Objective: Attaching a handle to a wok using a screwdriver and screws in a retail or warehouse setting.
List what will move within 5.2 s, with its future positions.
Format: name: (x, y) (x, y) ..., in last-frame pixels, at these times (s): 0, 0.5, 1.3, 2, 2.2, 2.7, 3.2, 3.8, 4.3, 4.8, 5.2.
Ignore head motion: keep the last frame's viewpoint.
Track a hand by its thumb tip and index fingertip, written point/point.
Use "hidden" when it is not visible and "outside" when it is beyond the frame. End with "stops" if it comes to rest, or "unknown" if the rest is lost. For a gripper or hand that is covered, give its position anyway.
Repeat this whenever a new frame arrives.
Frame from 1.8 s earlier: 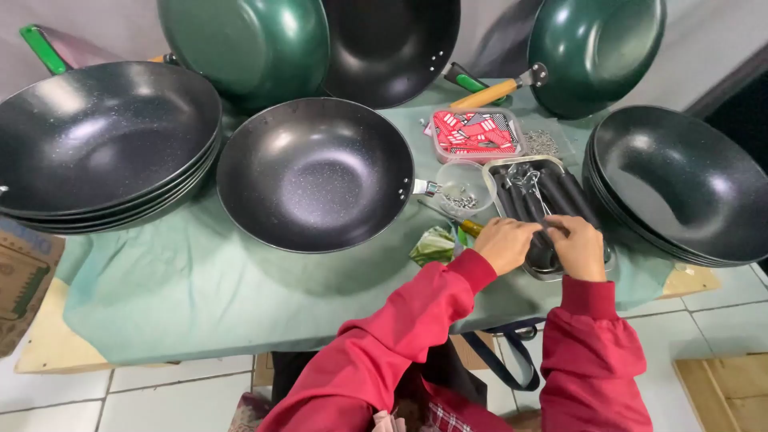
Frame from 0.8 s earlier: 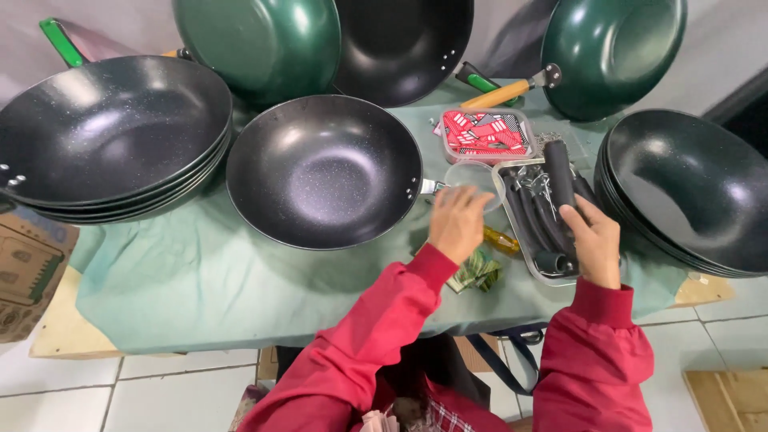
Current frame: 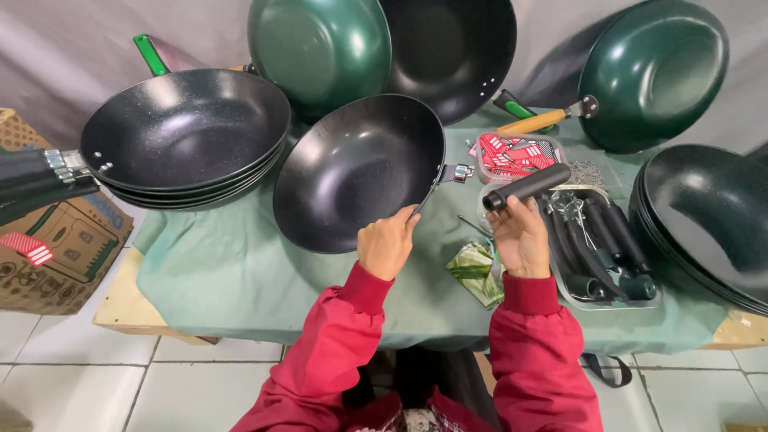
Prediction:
black tubular handle grip: (527, 187) (534, 162) (508, 171) stops
left hand: (415, 218)/(413, 211) (410, 218)/(410, 211) (411, 220)/(411, 212) (472, 187)/(477, 156) (473, 186)/(476, 160) stops
right hand: (511, 201)/(515, 187) (488, 163)/(514, 155) (454, 169)/(467, 161) (466, 172)/(471, 157) (472, 180)/(476, 167) (575, 252)/(578, 236) (602, 259)/(603, 251) (607, 265)/(591, 249) (595, 259)/(596, 247) (609, 250)/(603, 240) (594, 253)/(612, 253)

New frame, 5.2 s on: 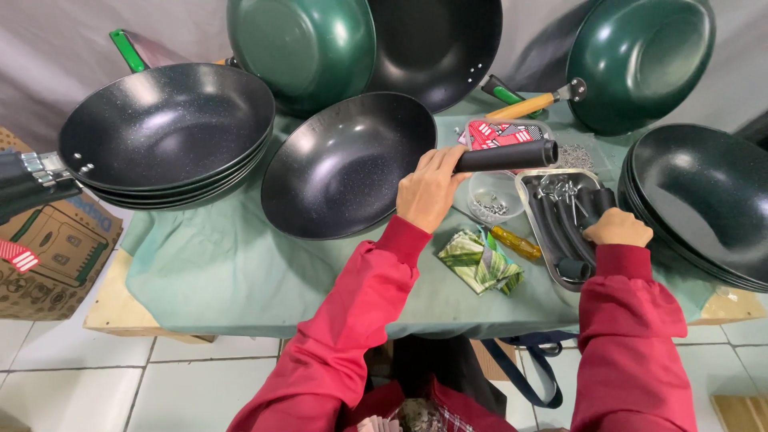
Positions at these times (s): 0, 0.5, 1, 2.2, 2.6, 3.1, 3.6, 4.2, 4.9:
black tubular handle grip: (504, 157) (501, 157) (500, 162) (494, 181) (491, 182) (491, 189) (492, 184) (493, 193) (489, 190)
dark green end cap with eye bolt: hidden (635, 212) (671, 229) (552, 182) (545, 188) (543, 196) (545, 189) (541, 197) (547, 184)
left hand: (469, 174)/(463, 148) (467, 173)/(460, 149) (464, 177)/(461, 155) (465, 189)/(459, 170) (465, 190)/(457, 170) (463, 195)/(460, 175) (469, 198)/(471, 168) (535, 218)/(546, 178) (534, 208)/(537, 176)
right hand: (588, 236)/(606, 235) (623, 220)/(644, 202) (659, 242)/(666, 207) (564, 199)/(550, 175) (566, 199)/(613, 133) (573, 193)/(554, 172) (584, 193)/(564, 160) (598, 205)/(573, 158) (584, 202)/(589, 188)

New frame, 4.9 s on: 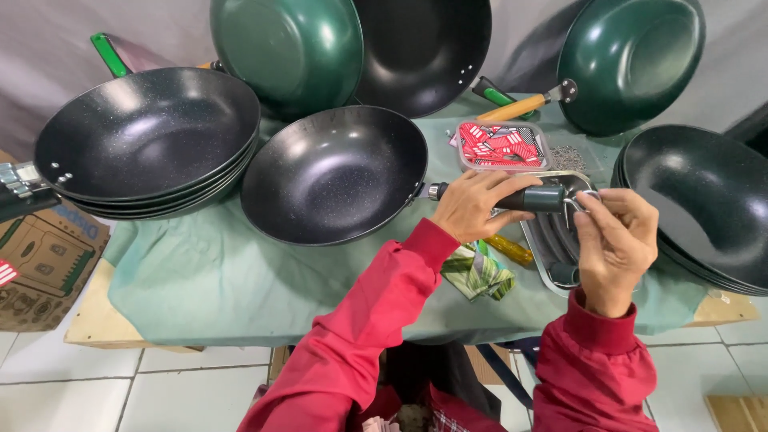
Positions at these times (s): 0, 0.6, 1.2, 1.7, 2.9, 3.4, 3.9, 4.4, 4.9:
right hand: (582, 209)/(587, 195) (585, 194)/(582, 190) (567, 201)/(576, 195) (576, 214)/(567, 179) (571, 224)/(577, 193) (578, 187)/(583, 226) (569, 225)/(566, 195) (567, 216)/(570, 202) (569, 206)/(585, 227)

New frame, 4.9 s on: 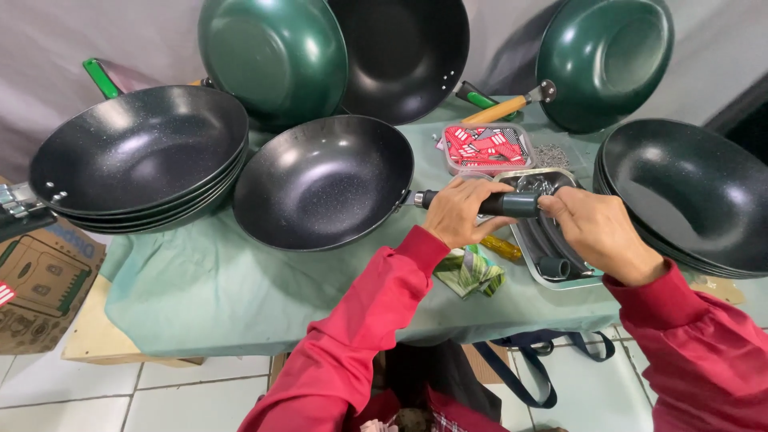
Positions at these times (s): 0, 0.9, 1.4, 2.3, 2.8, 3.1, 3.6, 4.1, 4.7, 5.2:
dark green end cap with eye bolt: (521, 205) (527, 214) (524, 211) (522, 214) (520, 217) stops
left hand: (514, 220)/(508, 189) (517, 233)/(516, 191) (517, 225)/(515, 196) (475, 201)/(494, 205) (474, 202)/(486, 203) (477, 201)/(496, 207) (477, 202)/(493, 208) (475, 203)/(488, 209) (478, 205)/(487, 203) (478, 204)/(487, 202)
right hand: (546, 202)/(563, 221) (554, 231)/(547, 208) (546, 206)/(559, 231) (543, 210)/(553, 234) (523, 231)/(523, 204) (524, 227)/(522, 204) (545, 230)/(538, 209) (537, 223)/(543, 209) (541, 207)/(544, 232) (536, 210)/(544, 230)

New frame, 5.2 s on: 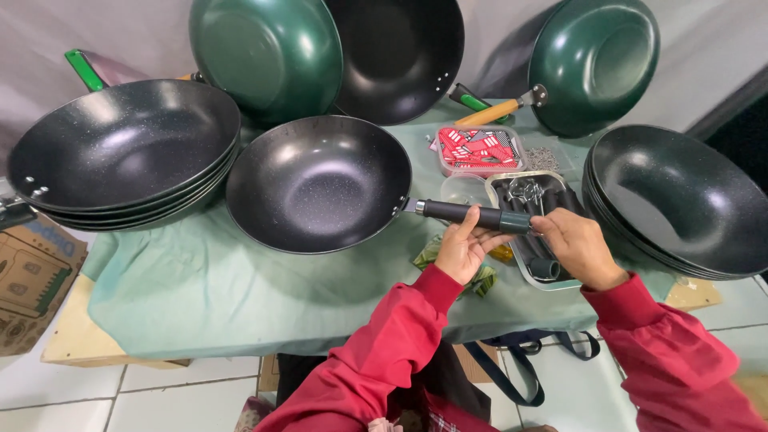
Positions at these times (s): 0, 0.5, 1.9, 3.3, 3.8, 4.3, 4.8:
left hand: (478, 207)/(486, 205) (478, 205)/(486, 202) (489, 209)/(504, 216) (488, 208)/(492, 203) stops
right hand: (536, 214)/(543, 234) (535, 237)/(538, 215) (539, 227)/(540, 230) (528, 234)/(533, 212) (532, 213)/(537, 231) (521, 231)/(528, 207) (527, 223)/(531, 229)

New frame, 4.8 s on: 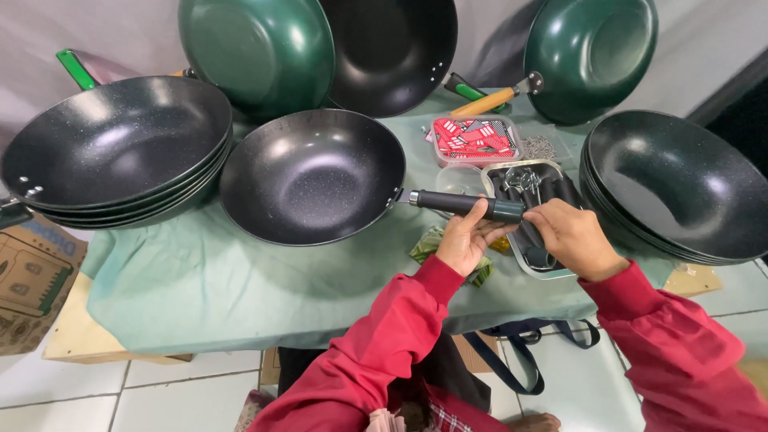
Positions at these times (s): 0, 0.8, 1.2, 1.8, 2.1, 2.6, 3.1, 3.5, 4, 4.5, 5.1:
black tubular handle grip: (454, 204) (457, 205) (455, 205) (457, 206) (456, 207) (457, 209) (460, 209) (458, 211) (459, 214) (463, 220) (468, 215)
dark green end cap with eye bolt: (509, 211) (511, 212) (509, 212) (512, 213) (510, 215) (513, 215) (514, 218) (513, 217) (513, 223) (515, 232) (512, 226)
left hand: (486, 201)/(488, 193) (489, 201)/(492, 193) (488, 202)/(491, 194) (488, 203)/(492, 194) (488, 204)/(491, 195) (489, 205)/(493, 197) (489, 207)/(494, 207) (489, 208)/(493, 206) (491, 210)/(496, 206) (477, 222)/(488, 230) (475, 141)/(479, 138)
right hand: (527, 212)/(531, 218) (531, 221)/(530, 204) (526, 210)/(535, 221) (531, 228)/(534, 207) (529, 227)/(533, 218) (530, 207)/(533, 228) (533, 233)/(534, 205) (535, 225)/(533, 218) (533, 221)/(532, 231) (530, 236)/(529, 238) (508, 146)/(507, 141)

